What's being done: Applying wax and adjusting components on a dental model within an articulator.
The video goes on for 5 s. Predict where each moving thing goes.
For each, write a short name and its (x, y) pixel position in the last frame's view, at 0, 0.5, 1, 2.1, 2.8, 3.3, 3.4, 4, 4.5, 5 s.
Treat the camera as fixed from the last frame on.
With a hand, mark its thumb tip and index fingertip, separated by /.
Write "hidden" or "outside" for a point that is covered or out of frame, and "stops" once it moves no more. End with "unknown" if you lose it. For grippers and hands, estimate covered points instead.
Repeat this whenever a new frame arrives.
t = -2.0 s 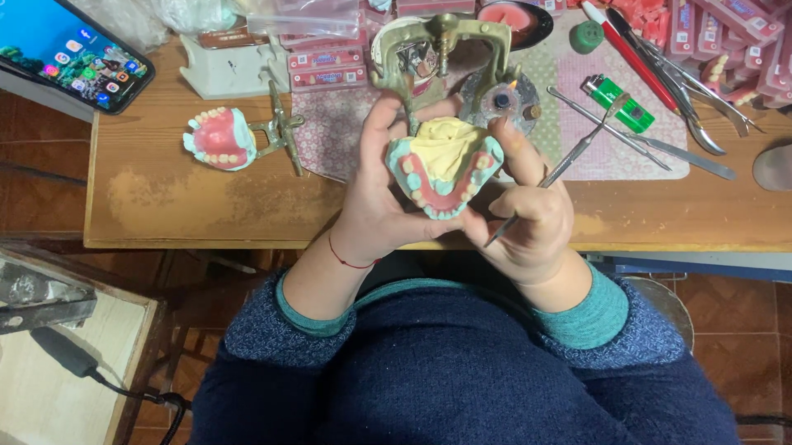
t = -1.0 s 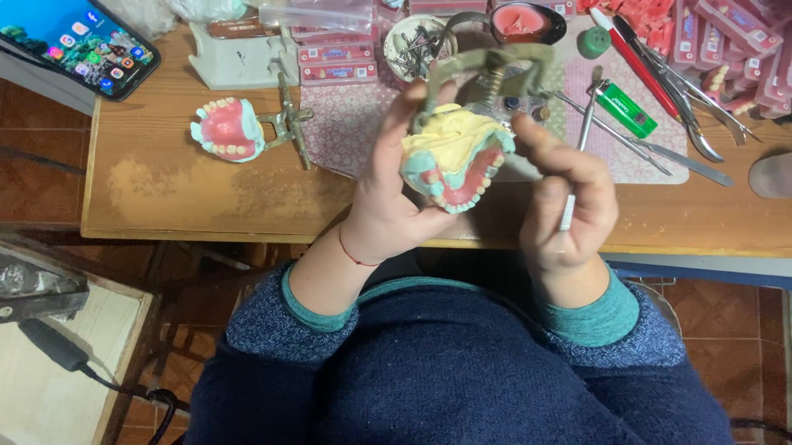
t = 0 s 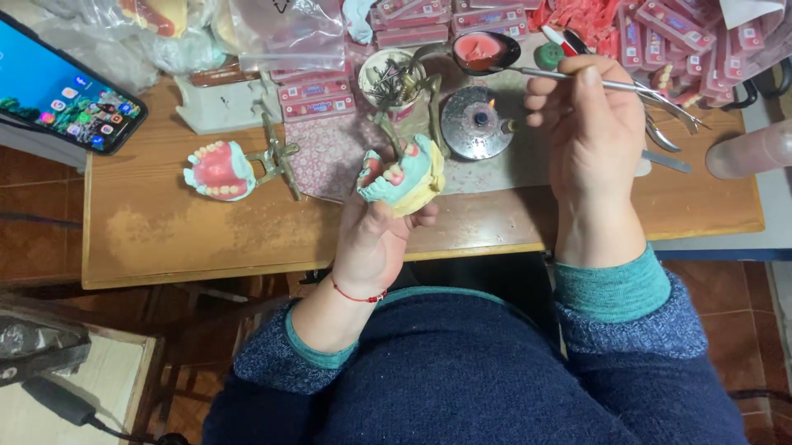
metal wax spatula: (600, 83) (584, 96) (571, 115) (481, 244) (581, 61) (572, 133) (536, 175) (492, 214) (500, 201) (490, 219)
left hand: (374, 211)/(399, 155) (389, 225)/(392, 147) (399, 220)/(394, 139) (406, 220)/(397, 140) (383, 212)/(401, 145) (389, 213)/(401, 145) (389, 213)/(401, 146) (389, 212)/(399, 145) (389, 214)/(408, 147) (388, 210)/(412, 144)
right hand: (594, 68)/(571, 66) (609, 86)/(579, 93) (599, 96)/(568, 113) (465, 241)/(465, 228) (606, 49)/(574, 58) (596, 112)/(556, 133) (558, 163)/(529, 171) (487, 212)/(482, 200) (491, 199)/(487, 190) (475, 209)/(470, 198)

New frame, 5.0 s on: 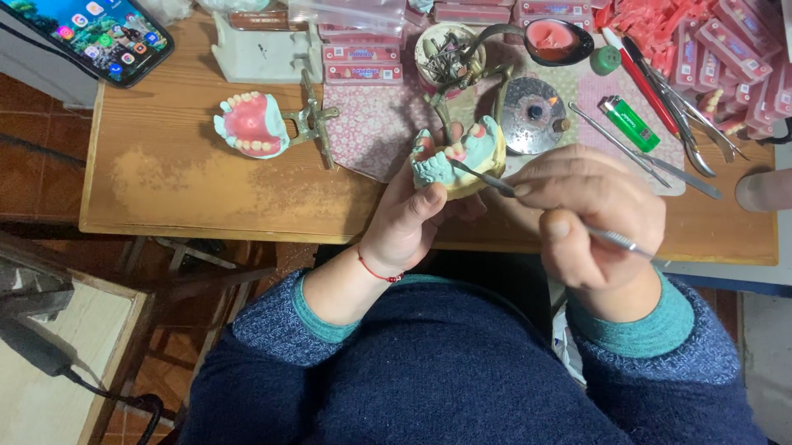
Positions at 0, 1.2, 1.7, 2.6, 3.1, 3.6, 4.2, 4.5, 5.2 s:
blue and yellow dental cast on brass articulator frame: (459, 155) (460, 157) (452, 166) (477, 186) (478, 192) (482, 194) (487, 193) (487, 193) (472, 189)
metal wax spatula: (563, 215) (693, 144) (657, 64) (658, 136) (619, 207) (636, 199) (628, 211) (628, 208) (724, 51)
left hand: (435, 191)/(457, 127) (421, 197)/(464, 139) (410, 183)/(470, 159) (439, 179)/(475, 194) (445, 182)/(481, 185) (444, 186)/(478, 202) (447, 188)/(484, 195) (449, 189)/(486, 184) (433, 186)/(470, 205)
right hand: (553, 202)/(539, 190) (654, 145)/(625, 149) (681, 48)/(641, 61) (699, 114)/(644, 141) (627, 201)/(594, 197) (628, 190)/(635, 181) (580, 211)/(604, 180) (576, 208)/(599, 178) (712, 84)/(677, 91)

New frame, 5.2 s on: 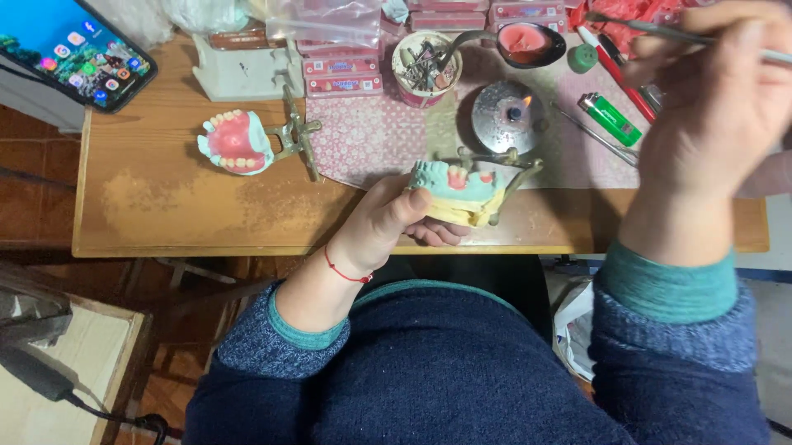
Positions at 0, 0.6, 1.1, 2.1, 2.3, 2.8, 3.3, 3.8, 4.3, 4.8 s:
blue and yellow dental cast on brass articulator frame: (458, 192) (429, 172) (434, 171) (440, 172) (442, 171) (440, 171) (437, 169) (428, 165) stops
metal wax spatula: (699, 40) (647, 58) (624, 110) (541, 229) (540, 229) (538, 235) (641, 147) (608, 112) (629, 107) (632, 65)
left hand: (416, 192)/(459, 207) (395, 201)/(427, 146) (433, 224)/(423, 141) (436, 227)/(424, 143) (437, 226)/(424, 144) (432, 222)/(425, 144) (430, 220)/(422, 139) (422, 220)/(422, 137) (424, 214)/(407, 121) (424, 206)/(408, 120)
right hand: (690, 72)/(657, 82) (673, 43)/(631, 58) (655, 100)/(613, 123) (536, 243)/(522, 215) (535, 238)/(520, 214) (534, 250)/(514, 224) (662, 142)/(621, 130) (631, 92)/(595, 110) (646, 92)/(611, 109) (648, 45)/(619, 59)

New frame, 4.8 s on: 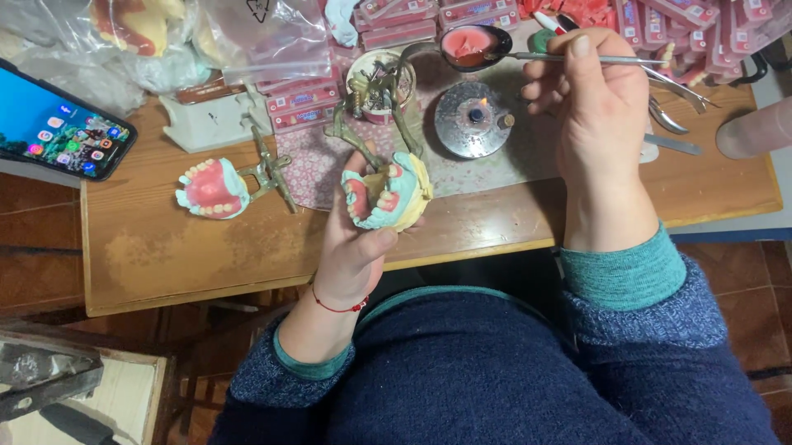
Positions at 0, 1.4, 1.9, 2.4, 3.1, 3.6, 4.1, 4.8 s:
metal wax spatula: (575, 58) (563, 173) (515, 226) (516, 227) (492, 249) (574, 101) (567, 61) (548, 160)
left hand: (387, 234)/(367, 149) (392, 244)/(378, 158) (391, 245)/(382, 160) (393, 246)/(381, 159) (392, 248)/(377, 157) (403, 245)/(372, 156) (412, 247)/(362, 155) (406, 247)/(350, 149)
right hand: (586, 37)/(563, 54) (574, 157)/(545, 163) (498, 220)/(493, 209) (494, 218)/(492, 209) (459, 227)/(461, 222) (591, 85)/(560, 100) (585, 47)/(554, 60) (567, 141)/(534, 154)

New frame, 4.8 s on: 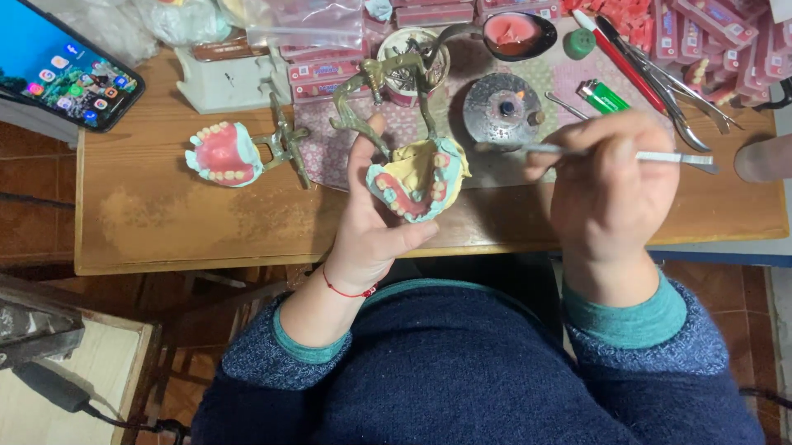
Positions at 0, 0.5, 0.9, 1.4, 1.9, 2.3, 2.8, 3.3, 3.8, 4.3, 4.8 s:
blue and yellow dental cast on brass articulator frame: (415, 169) (413, 174) (411, 170) (409, 166) (408, 166) (409, 165) (410, 169) (426, 184) (425, 177) (425, 174) (418, 165)
metal wax spatula: (596, 153) (542, 196) (525, 215) (505, 223) (508, 227) (506, 233) (598, 110) (596, 110) (604, 113) (604, 118) (623, 127)
left hand: (431, 229)/(379, 120) (433, 231)/(385, 120) (431, 229)/(384, 121) (426, 224)/(380, 123) (423, 226)/(381, 124) (423, 226)/(380, 125) (434, 231)/(363, 127) (450, 216)/(397, 144) (447, 225)/(395, 139) (442, 226)/(398, 141) (448, 223)/(360, 131)
right hand: (624, 134)/(580, 145) (538, 193)/(523, 180) (512, 217)/(505, 197) (476, 226)/(480, 198) (476, 230)/(481, 200) (475, 236)/(476, 205) (628, 91)/(587, 104) (629, 90)/(583, 106) (636, 94)/(588, 109) (632, 100)/(589, 116) (652, 114)/(607, 134)

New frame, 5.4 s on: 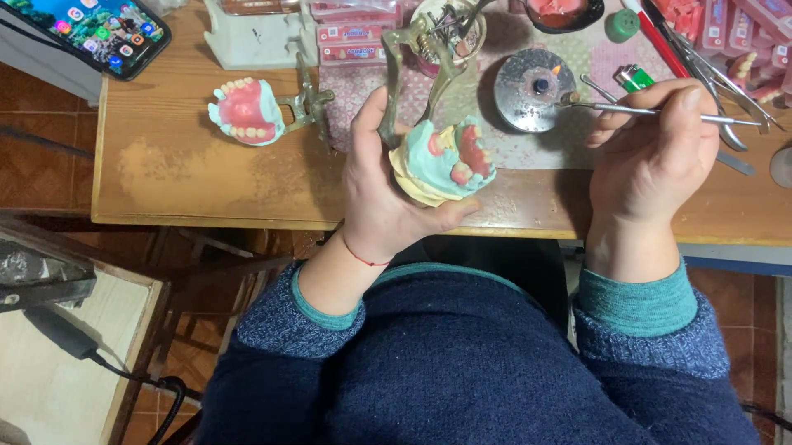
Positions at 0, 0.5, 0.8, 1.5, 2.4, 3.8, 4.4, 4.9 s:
blue and yellow dental cast on brass articulator frame: (437, 155) (462, 153) (468, 144) (467, 153) (468, 154) (465, 150) (457, 136) (458, 137)
metal wax spatula: (658, 114) (692, 43) (679, 32) (656, 88) (654, 190) (608, 239) (686, 43) (664, 69)
left hand: (475, 205)/(382, 99) (495, 204)/(398, 101) (509, 199)/(418, 104) (503, 216)/(421, 113) (509, 219)/(425, 116) (508, 202)/(421, 114) (486, 198)/(418, 103) (486, 198)/(416, 101)
right hand: (698, 102)/(641, 123) (738, 32)/(684, 56) (711, 11)/(662, 26) (688, 63)/(644, 84) (648, 182)/(614, 175) (572, 215)/(575, 199) (715, 27)/(665, 37) (702, 46)/(653, 64)

